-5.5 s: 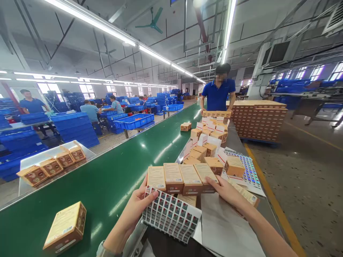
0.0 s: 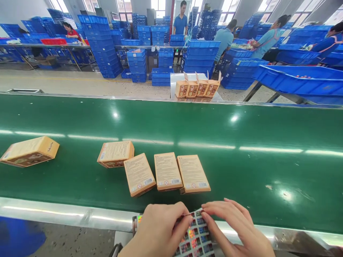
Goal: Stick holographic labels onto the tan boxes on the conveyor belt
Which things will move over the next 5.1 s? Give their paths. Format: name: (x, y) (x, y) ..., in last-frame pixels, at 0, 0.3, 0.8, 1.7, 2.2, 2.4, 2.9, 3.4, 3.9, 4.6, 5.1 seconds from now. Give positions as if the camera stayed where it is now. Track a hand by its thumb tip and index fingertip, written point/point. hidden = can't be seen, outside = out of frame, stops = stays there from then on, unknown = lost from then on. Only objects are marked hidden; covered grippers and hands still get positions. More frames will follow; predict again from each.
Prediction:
holographic label sheet: (194, 237) (196, 233) (212, 239) outside (203, 241) (209, 244) outside outside outside outside outside
tan box: (193, 173) (193, 173) (193, 173) (229, 174) outside stops
tan box: (168, 171) (168, 171) (168, 171) (168, 171) (168, 171) (168, 171) (168, 171) (228, 184) (244, 186) outside outside
tan box: (139, 174) (139, 174) (139, 174) (139, 174) (139, 174) (139, 174) (139, 174) (139, 174) (139, 174) (210, 189) (199, 181)
tan box: (116, 153) (116, 153) (116, 153) (116, 153) (116, 153) (116, 153) (116, 153) (116, 153) (116, 153) (116, 153) (230, 158)
left hand: (186, 215)/(187, 228) (186, 207)/(188, 219) (209, 209)/(206, 217) (225, 247)/(226, 254) (194, 215)/(195, 228) (196, 213)/(196, 228) (213, 234)/(217, 243) (235, 246)/(234, 250) (252, 243)/(249, 249) (202, 241)/outside (190, 237)/(184, 253)
right hand: (207, 219)/(202, 215) (219, 220)/(214, 221) (221, 161)/(216, 167) (221, 191)/(212, 151) (207, 190)/(203, 164) (220, 213)/(215, 206) (240, 194)/(237, 202) (232, 172)/(225, 173) (242, 171)/(242, 173) (216, 203)/(213, 189) (228, 165)/(232, 137)

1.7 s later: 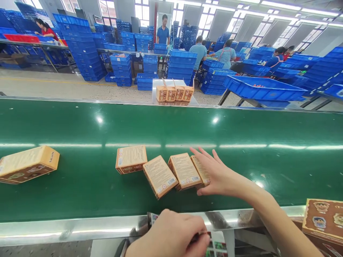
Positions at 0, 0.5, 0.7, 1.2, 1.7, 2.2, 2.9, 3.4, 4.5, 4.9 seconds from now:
holographic label sheet: (214, 245) (177, 237) (182, 238) (202, 248) (220, 254) (231, 254) (179, 253) (169, 254) (176, 247) (217, 256)
tan box: (201, 170) (277, 173) stops
tan box: (184, 171) (184, 171) (184, 171) (184, 171) (200, 179) (209, 178) (302, 184) stops
tan box: (160, 176) (160, 176) (160, 176) (160, 176) (160, 176) (160, 176) (184, 186) (175, 179) stops
tan box: (131, 158) (131, 158) (131, 158) (131, 158) (131, 158) (131, 158) (131, 158) (201, 155) (182, 175) (193, 175)
left hand: (199, 239)/(199, 245) (170, 213)/(172, 225) (171, 210)/(172, 226) (187, 228)/(190, 237) (208, 237)/(207, 240) (221, 230)/(219, 236) (174, 235)/(172, 255) (164, 235)/(160, 253) (169, 207)/(170, 222) (209, 243)/(208, 245)
right hand: (197, 187)/(188, 151) (182, 187)/(178, 163) (191, 207)/(188, 201) (207, 187)/(206, 194) (203, 168)/(200, 170) (212, 166)/(214, 169) (191, 199)/(188, 186) (203, 163)/(206, 138) (194, 225)/(187, 224) (197, 160)/(196, 165)

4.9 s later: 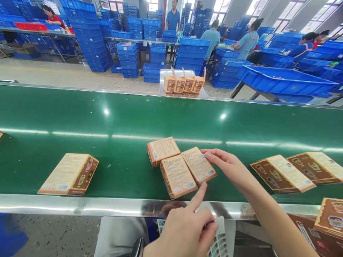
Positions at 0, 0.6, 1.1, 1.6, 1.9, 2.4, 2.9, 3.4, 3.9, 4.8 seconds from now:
holographic label sheet: (217, 241) (228, 241) (240, 247) (220, 250) (207, 252) (190, 233) (192, 231) (208, 233) (223, 241) outside
tan box: (178, 176) (178, 176) (203, 178) (209, 176) (219, 176) (189, 171) (189, 171) (189, 171) (229, 171) (309, 174)
tan box: (199, 166) (210, 164) (220, 159) (231, 154) (236, 154) outside stops
tan box: (163, 151) (163, 151) (163, 151) (183, 173) (190, 175) (190, 175) (190, 175) (190, 175) (190, 175) (220, 167)
left hand: (210, 229)/(209, 231) (225, 220)/(223, 225) (239, 256)/(240, 255) outside outside (180, 202)/(179, 220) (187, 200)/(183, 214) (193, 199)/(188, 215) (225, 216)/(224, 223) outside
right hand: (204, 151)/(201, 157) (211, 154)/(211, 159) (188, 153)/(199, 136) (214, 189)/(184, 150) (237, 190)/(205, 157) (194, 191)/(187, 177) (208, 213)/(204, 203) (228, 222)/(224, 224) (233, 163)/(229, 165) (232, 186)/(217, 152)

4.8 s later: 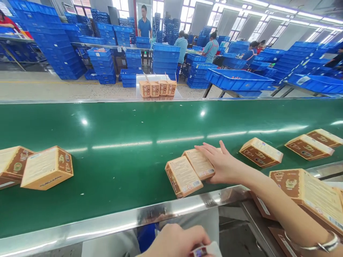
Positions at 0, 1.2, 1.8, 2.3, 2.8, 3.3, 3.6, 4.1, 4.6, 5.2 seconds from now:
holographic label sheet: (206, 251) (169, 230) (190, 227) (217, 223) (223, 222) (205, 220) (207, 222) (201, 218) (184, 227) (164, 220)
tan box: (199, 163) (175, 169) (175, 169) (200, 164) (208, 160) (231, 162) stops
tan box: (183, 176) (183, 176) (183, 176) (183, 176) (183, 176) (183, 176) (183, 176) (183, 176) (214, 160) (164, 154)
tan box: (47, 168) (47, 168) (47, 168) (47, 168) (47, 168) (47, 168) (47, 168) (47, 168) (47, 168) (142, 158)
left hand: (212, 256)/(207, 256) (165, 198)/(164, 216) (174, 203)/(175, 219) (212, 217)/(208, 223) (220, 211)/(219, 222) (198, 185)/(200, 193) (200, 185)/(201, 195) (195, 189)/(189, 201) (173, 209)/(174, 210) (157, 212)/(160, 210)
right hand: (211, 178)/(195, 149) (187, 208)/(179, 205) (203, 194)/(200, 197) (202, 154)/(202, 159) (214, 150)/(222, 141) (226, 199)/(217, 191) (226, 200)/(218, 195) (220, 203)/(211, 172) (229, 169)/(206, 146) (173, 165)/(157, 140)

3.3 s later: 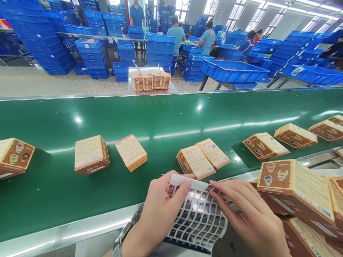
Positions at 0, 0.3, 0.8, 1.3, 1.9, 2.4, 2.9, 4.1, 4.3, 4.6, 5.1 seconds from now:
holographic label sheet: (197, 214) (199, 217) (193, 213) (177, 223) (156, 217) (140, 219) (145, 221) (129, 219) (141, 221) (146, 216) (157, 196)
tan box: (195, 162) (195, 162) (195, 162) (208, 153) (156, 150) (150, 163) (194, 146) (137, 149) stops
tan box: (131, 152) (131, 152) (131, 152) (131, 152) (139, 155) (130, 156) (117, 152) stops
left hand: (190, 180)/(192, 188) (192, 180)/(194, 190) (188, 184)/(182, 196) (165, 205)/(167, 206) (149, 209)/(153, 206) (152, 223)/(157, 219) (151, 228)/(159, 223) (118, 204)/(123, 191) (136, 204)/(138, 211) (139, 201)/(142, 211) (147, 186)/(150, 191)
right hand: (218, 192)/(209, 185) (218, 193)/(210, 189) (213, 196)/(204, 166) (223, 162)/(200, 140) (167, 160)/(151, 136) (132, 166)/(115, 133) (182, 142)/(194, 148) (141, 198)/(134, 199) (153, 201)/(144, 193) (168, 196)/(155, 200) (174, 177)/(172, 178)

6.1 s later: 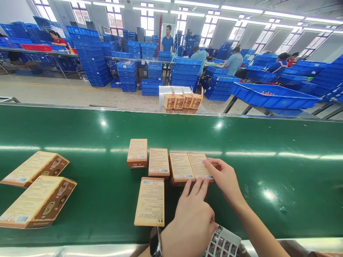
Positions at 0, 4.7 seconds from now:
tan box: (201, 167) (285, 169)
tan box: (181, 168) (259, 164)
left hand: (216, 224)/(216, 225) (202, 204)/(199, 207)
right hand: (203, 160)/(205, 164) (250, 159)/(253, 160)

